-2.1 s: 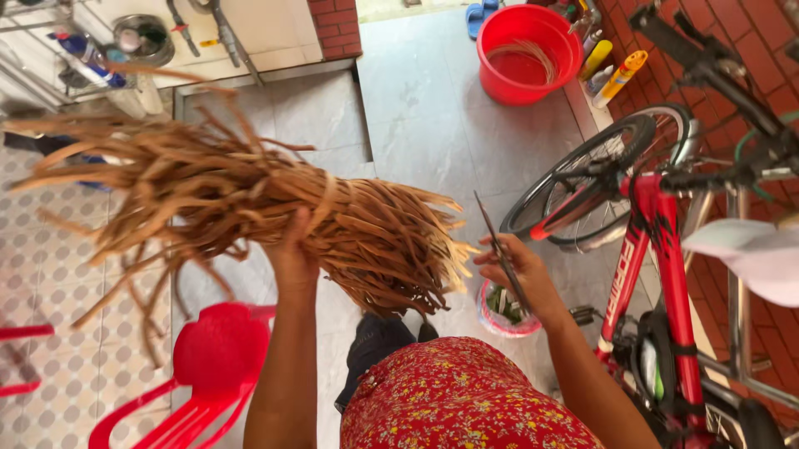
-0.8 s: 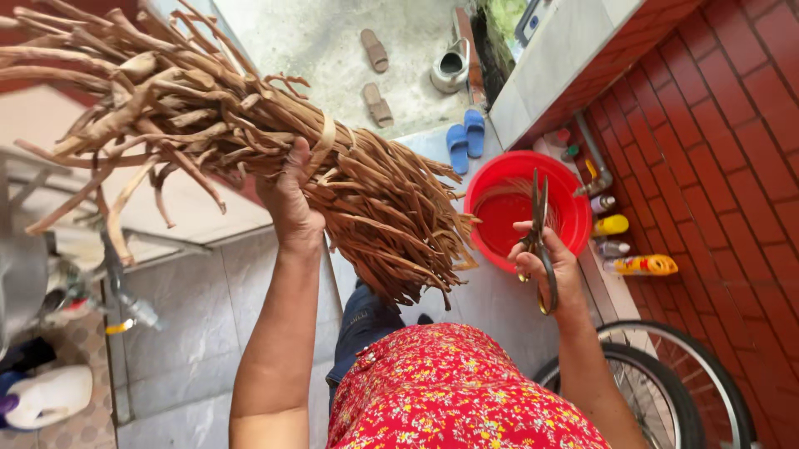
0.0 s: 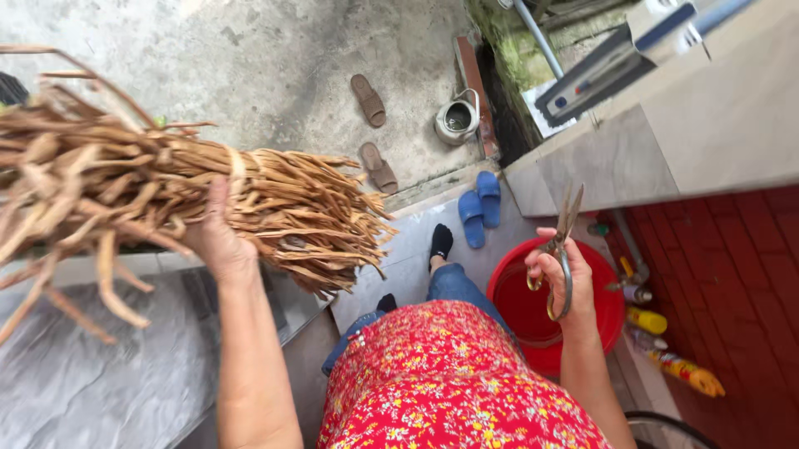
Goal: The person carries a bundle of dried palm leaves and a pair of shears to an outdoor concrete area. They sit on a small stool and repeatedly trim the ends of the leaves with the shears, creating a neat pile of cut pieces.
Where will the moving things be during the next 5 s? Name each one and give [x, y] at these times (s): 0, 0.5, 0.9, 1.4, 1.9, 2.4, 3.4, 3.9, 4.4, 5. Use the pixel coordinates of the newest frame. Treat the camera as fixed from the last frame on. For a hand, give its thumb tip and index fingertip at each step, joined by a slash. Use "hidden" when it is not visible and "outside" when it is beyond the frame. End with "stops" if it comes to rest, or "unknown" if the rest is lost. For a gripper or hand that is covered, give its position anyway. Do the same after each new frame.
metal shears: [558, 249] [516, 106] [473, 144] [453, 115] [477, 81] outside outside outside outside outside
large bundle of dried palm leaves: [200, 200] [152, 147] [103, 94] [79, 86] [121, 14] outside outside outside outside outside
left hand: [224, 184]/[178, 171] [104, 136]/[61, 136] [70, 69]/[25, 82] [13, 51]/outside outside outside outside outside outside outside
right hand: [540, 254]/[542, 230] [500, 117]/[500, 94] [457, 152]/[459, 136] [440, 122]/[442, 108] [462, 85]/[464, 76] outside outside outside outside outside

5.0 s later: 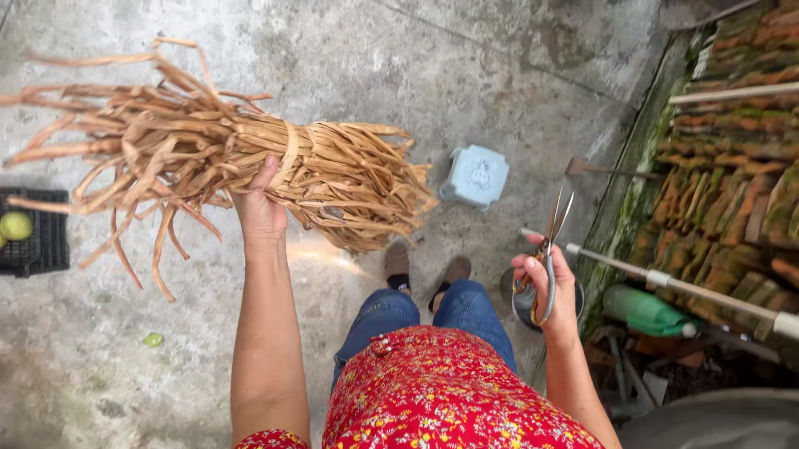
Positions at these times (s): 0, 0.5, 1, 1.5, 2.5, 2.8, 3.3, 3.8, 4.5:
metal shears: [544, 256] [530, 109] [490, 57] [528, 51] [464, 89] [463, 103] [468, 96] [468, 87] [462, 90]
large bundle of dried palm leaves: [262, 162] [310, 13] [319, 5] [399, 43] [393, 88] [382, 100] [396, 85] [399, 75] [396, 68]
left hand: [274, 164]/[247, 141] [319, 46]/[299, 22] [332, 19]/[300, 7] [452, 58]/[420, 41] [440, 82]/[445, 69] [436, 95]/[437, 88] [435, 61]/[429, 63] [406, 57]/[397, 64] [397, 42]/[397, 50]
right hand: [525, 261]/[528, 241] [512, 122]/[512, 105] [474, 61]/[477, 56] [519, 37]/[521, 43] [458, 78]/[452, 87] [461, 94]/[454, 99] [465, 82]/[459, 87] [464, 75]/[458, 80] [458, 79]/[453, 85]

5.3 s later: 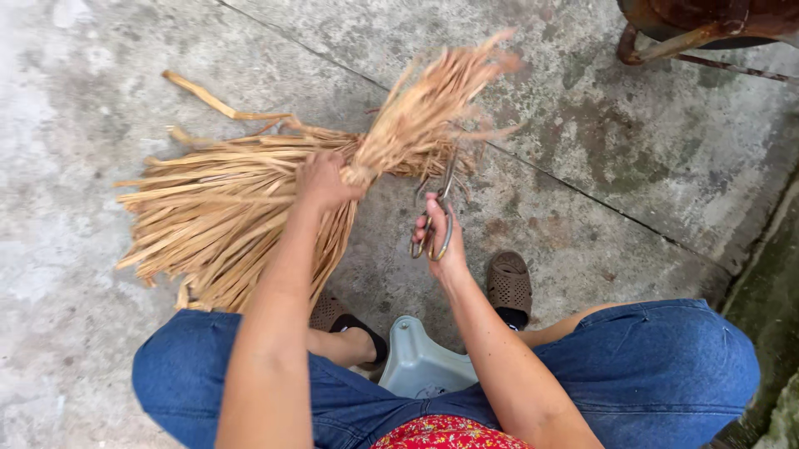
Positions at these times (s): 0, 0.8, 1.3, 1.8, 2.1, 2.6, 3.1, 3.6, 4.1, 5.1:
metal shears: [439, 210] [502, 137] [453, 165] [471, 174] [484, 137] [432, 157] [425, 164] [429, 143] [433, 141] [467, 134]
smaller bundle of dried palm leaves: [362, 168] [398, 148] [409, 110] [355, 134] [414, 164] [361, 144] [368, 153] [381, 152] [384, 157] [374, 165]
dried leaf binding strip: hidden [403, 180] [378, 172] [357, 165] [363, 174] [372, 186] [369, 200] [381, 173] [385, 181] [406, 179]
left hand: [362, 199]/[343, 167] [382, 163]/[393, 87] [436, 138]/[367, 38] [331, 87]/[359, 56] [443, 185]/[440, 124] [353, 95]/[362, 74] [366, 106]/[361, 81] [397, 169]/[374, 121] [391, 179]/[382, 148] [402, 145]/[392, 121]
right hand: [431, 202]/[428, 197] [449, 183]/[479, 115] [427, 175]/[442, 127] [444, 192]/[454, 135] [455, 168]/[471, 106] [412, 187]/[425, 143] [403, 192]/[411, 159] [405, 171]/[417, 142] [413, 162]/[436, 127] [436, 145]/[456, 119]

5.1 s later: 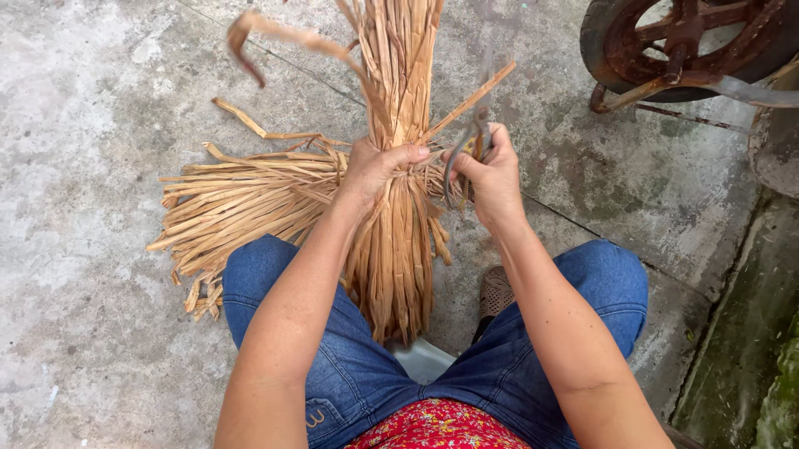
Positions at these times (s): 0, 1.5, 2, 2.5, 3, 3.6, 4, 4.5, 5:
metal shears: [472, 147] [497, 131] [605, 112] [713, 187] [627, 194] [619, 195] [602, 190] [589, 188] [531, 186]
smaller bundle of dried palm leaves: [397, 168] [364, 146] [278, 138] [201, 200] [362, 200] [340, 238] [346, 187] [333, 205] [350, 202]
dried leaf binding strip: [427, 161] [433, 152] [454, 135] [554, 224] stops
left hand: [421, 152]/[413, 136] [388, 133]/[380, 117] [299, 127]/[287, 90] [93, 129]/[93, 129] [390, 205]/[375, 187] [387, 230]/[392, 214] [394, 209]/[378, 163] [358, 216]/[351, 190] [355, 165]/[356, 161]
right hand: [447, 155]/[463, 136] [470, 162]/[485, 137] [563, 144]/[593, 129] [700, 189]/[737, 159] [608, 194]/[620, 159] [598, 217]/[617, 181] [583, 214]/[600, 178] [571, 205]/[584, 168] [508, 199]/[509, 182]

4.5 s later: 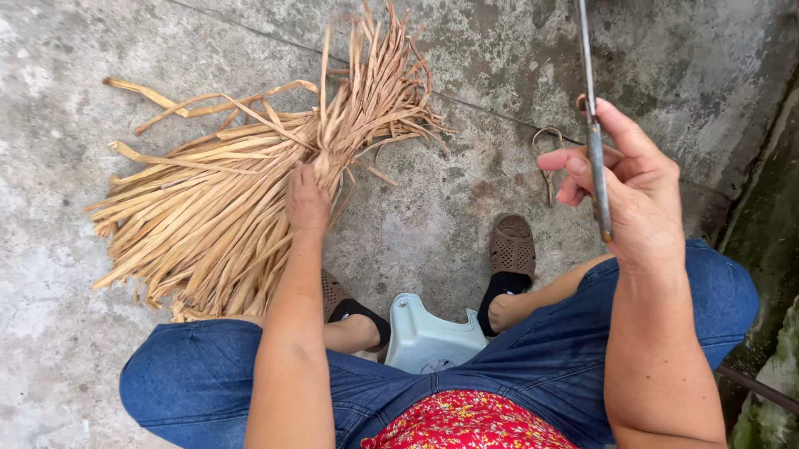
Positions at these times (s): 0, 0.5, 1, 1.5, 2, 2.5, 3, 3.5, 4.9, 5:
metal shears: [593, 131] [519, 134] [457, 158] [466, 150] [483, 140] [488, 191] [442, 188] [434, 186] [445, 188] [462, 181]
smaller bundle of dried palm leaves: [287, 200] [289, 241] stops
handful of dried palm leaves: hidden [281, 138] [294, 143] [401, 169] [401, 156] [359, 148] [361, 143] [366, 149] [359, 157] [357, 158]
left hand: [328, 182]/[311, 155] [299, 144]/[300, 134] [319, 156]/[325, 132] [419, 201]/[425, 183] [385, 159]/[412, 158] [363, 149]/[365, 119] [363, 148]/[379, 137] [360, 162]/[386, 141] [378, 172]/[379, 151] [370, 166]/[376, 142]
right hand: [571, 158]/[585, 102] [492, 157]/[491, 131] [439, 165]/[434, 160] [436, 157]/[439, 137] [453, 156]/[456, 121] [452, 199]/[464, 136] [428, 231]/[436, 165] [428, 225]/[434, 168] [433, 224]/[447, 173] [442, 212]/[455, 164]

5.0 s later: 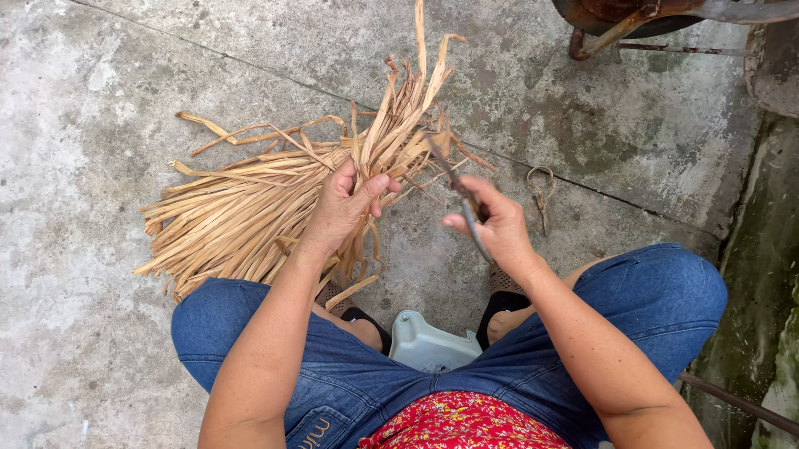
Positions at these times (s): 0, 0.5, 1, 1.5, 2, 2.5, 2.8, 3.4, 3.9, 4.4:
metal shears: [462, 197] [470, 192] [487, 184] [535, 159] [515, 172] [519, 164] [501, 186] [484, 177] [510, 169] [455, 206]
handful of dried palm leaves: [372, 168] [375, 181] [403, 214] [359, 181] [315, 200] [326, 206] [282, 190] [322, 195] [308, 181] [326, 185]
left hand: [383, 174]/[389, 159] [384, 184]/[390, 166] [410, 230]/[412, 217] [364, 197]/[370, 177] [308, 211]/[316, 192] [318, 216]/[327, 200] [273, 187]/[278, 175] [313, 205]/[314, 187] [303, 179]/[305, 172] [328, 183]/[332, 181]
right hand: [443, 223]/[456, 182] [456, 222]/[458, 183] [473, 212]/[476, 178] [509, 176]/[512, 159] [496, 192]/[493, 164] [500, 183]/[497, 166] [483, 205]/[477, 183] [471, 187]/[463, 179] [485, 186]/[484, 173] [438, 227]/[439, 198]

